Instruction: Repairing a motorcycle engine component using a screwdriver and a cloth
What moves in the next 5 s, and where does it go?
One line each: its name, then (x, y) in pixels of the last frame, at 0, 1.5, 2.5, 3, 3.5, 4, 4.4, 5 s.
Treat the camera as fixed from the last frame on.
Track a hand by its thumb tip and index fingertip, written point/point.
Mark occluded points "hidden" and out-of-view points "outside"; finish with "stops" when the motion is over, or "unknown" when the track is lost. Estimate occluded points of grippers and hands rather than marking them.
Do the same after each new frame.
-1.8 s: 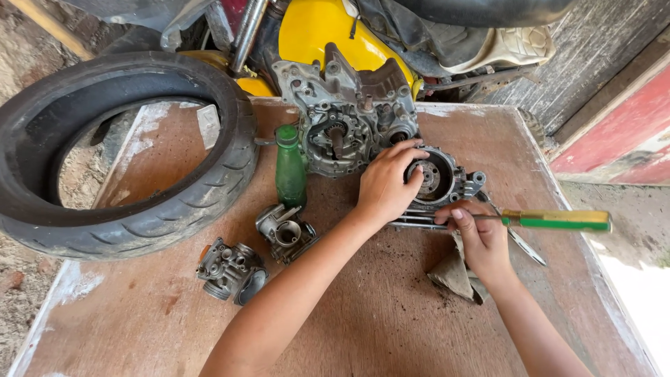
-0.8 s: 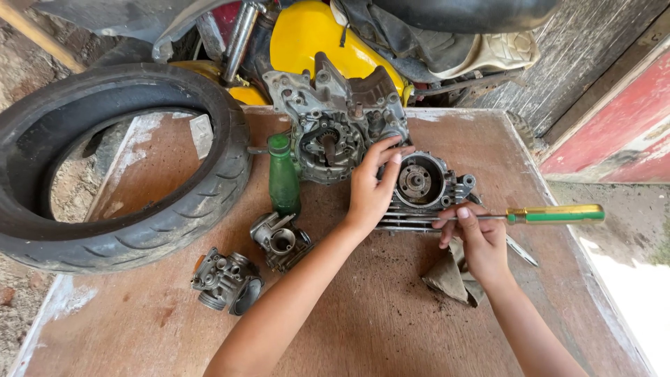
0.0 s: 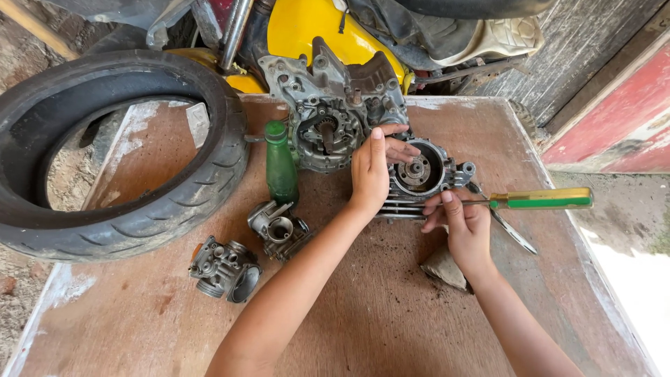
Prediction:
green and yellow screwdriver: (505, 201) (508, 204) (588, 187) (501, 210) (507, 207) (512, 208) (502, 213) (452, 192)
left hand: (374, 131)/(408, 130) (394, 131)/(415, 132) (372, 123)/(426, 132) (376, 149)/(416, 154) (386, 155)/(417, 160) stops
right hand: (449, 192)/(428, 205) (461, 194)/(439, 205) (532, 169)/(500, 181) (443, 198)/(426, 208) (448, 199)/(436, 209) (454, 196)/(439, 210) (450, 198)/(443, 211) (421, 184)/(417, 204)

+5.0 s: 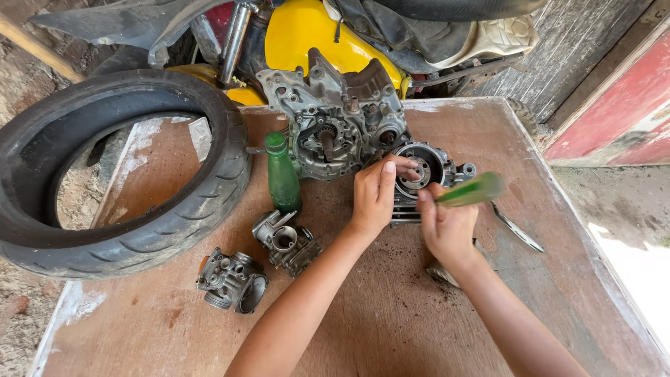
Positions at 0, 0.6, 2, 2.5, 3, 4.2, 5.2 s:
green and yellow screwdriver: (455, 196) (501, 211) (520, 205) (549, 218) (563, 209) (511, 228) (525, 222)
right hand: (423, 189)/(420, 210) (457, 198)/(439, 207) (453, 195)/(433, 214) (483, 205)/(471, 222) (496, 197)/(473, 216) (457, 215)/(450, 225) (471, 210)/(455, 226)

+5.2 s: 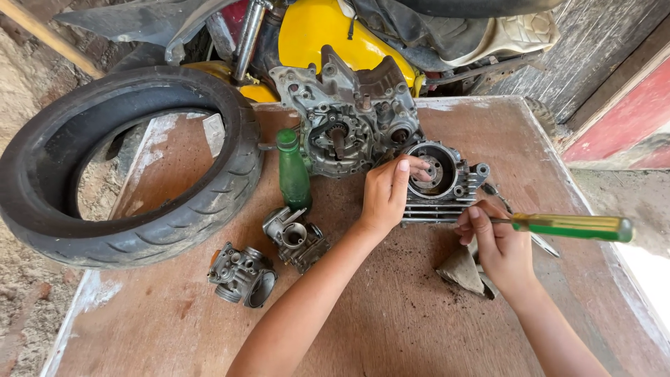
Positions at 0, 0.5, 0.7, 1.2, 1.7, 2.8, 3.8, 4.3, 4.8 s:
green and yellow screwdriver: (534, 223) (516, 225) (493, 217) (516, 218) (524, 213) (422, 280) stops
dirty toothbrush: (511, 210) (511, 210) (511, 210) (511, 210) (511, 210) (511, 210) (511, 210) (537, 228) (540, 222)
finned metal cylinder head: (433, 183) (432, 185) (431, 185) (430, 183) (430, 185) (431, 191) (442, 200) (447, 194) (440, 192)
left hand: (402, 162)/(428, 169) (403, 163)/(429, 170) (401, 162)/(427, 169) (398, 161)/(426, 168) (401, 162)/(427, 168) (403, 156)/(430, 163) (395, 217)/(383, 185) (441, 245)/(408, 168) (434, 240)/(425, 192)
right hand: (479, 211)/(463, 227) (451, 212)/(443, 230) (437, 207)/(428, 227) (454, 203)/(435, 223) (458, 201)/(439, 225) (426, 285)/(432, 276) (505, 241)/(507, 232) (543, 236)/(545, 224) (536, 216)/(547, 224)

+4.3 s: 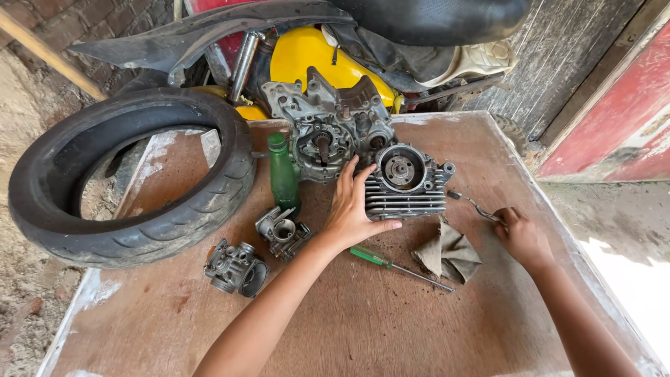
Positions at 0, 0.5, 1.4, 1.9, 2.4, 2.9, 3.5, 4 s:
dirty toothbrush: (486, 214) (472, 197) (420, 205) (436, 200) (454, 196) (435, 197) (460, 190) (467, 188)
left hand: (402, 227)/(373, 164) (397, 223)/(389, 184) (393, 219)/(386, 188) (393, 218)/(386, 186) stops
right hand: (497, 226)/(499, 216) (480, 200)/(492, 208) (440, 219)/(466, 227) (457, 215)/(486, 221) (473, 210)/(489, 207) (456, 190)/(475, 217) (484, 182)/(503, 211) (491, 178)/(512, 210)

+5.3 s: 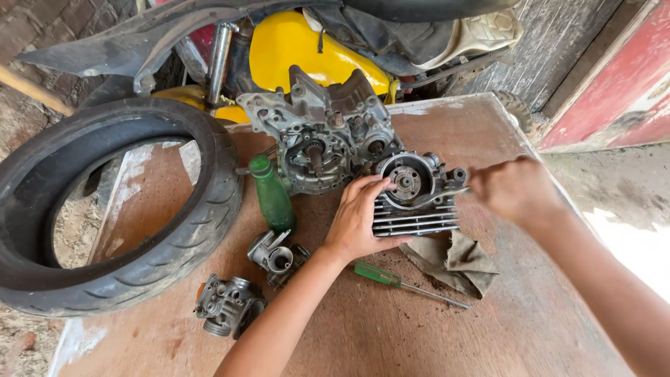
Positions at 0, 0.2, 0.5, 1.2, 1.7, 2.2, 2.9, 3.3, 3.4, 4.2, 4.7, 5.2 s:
dirty toothbrush: (459, 192) (462, 199) (488, 190) (504, 191) (500, 194) (500, 194) (503, 195) (505, 195) (505, 195) (483, 191) (476, 201) (479, 204)
green plastic bottle: (271, 195) (271, 195) (271, 195) (285, 186) (342, 205) (351, 199) (354, 188) (369, 170) (371, 169) (330, 179) (300, 192) (298, 191)
finned metal cylinder head: (410, 195) (409, 195) (410, 199) (424, 200) (424, 200) (424, 200) (424, 200) (424, 200) (424, 200) (424, 200) (424, 200) (418, 192)
left hand: (412, 240)/(388, 180) (409, 241)/(388, 177) (410, 247)/(383, 168) (304, 200)/(278, 188) (352, 211)/(370, 177) (357, 207)/(394, 175) (371, 204)/(410, 174) (393, 192)/(432, 170) (395, 190)/(435, 170) (335, 197)/(329, 152) (324, 199)/(279, 163) (405, 183)/(380, 140)
right hand: (472, 179)/(500, 193) (496, 194)/(500, 189) (507, 173)/(540, 193) (525, 172)/(558, 207) (515, 178)/(550, 211) (514, 178)/(549, 212) (518, 178)/(550, 213) (520, 179)/(554, 216) (520, 178)/(554, 216) (492, 175)/(525, 208) (488, 185)/(507, 203) (504, 188)/(515, 203)

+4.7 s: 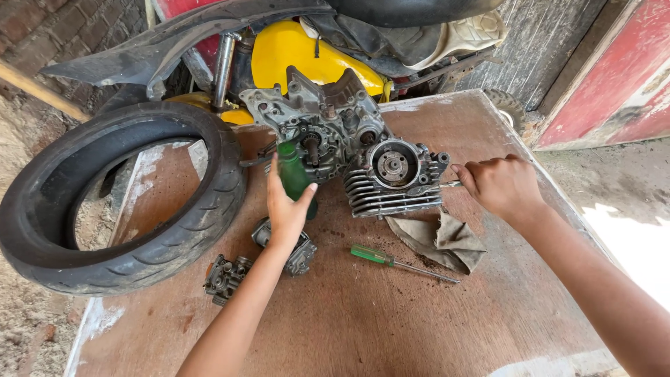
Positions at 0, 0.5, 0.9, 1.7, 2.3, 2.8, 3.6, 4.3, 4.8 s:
dirty toothbrush: (452, 184) (459, 189) (452, 194) (456, 197) (452, 199) (445, 182) (453, 191) (438, 187) (470, 181)
left hand: (316, 187)/(275, 155) (383, 167)/(361, 130) (377, 166)/(357, 136) (368, 172)/(361, 145) stops
right hand: (460, 168)/(480, 185) (479, 172)/(491, 187) (469, 175)/(482, 195) (476, 177)/(494, 202) (468, 181)/(487, 209) (460, 161)/(480, 181) (469, 176)/(491, 193) (453, 171)/(472, 187) (487, 160)/(509, 184)

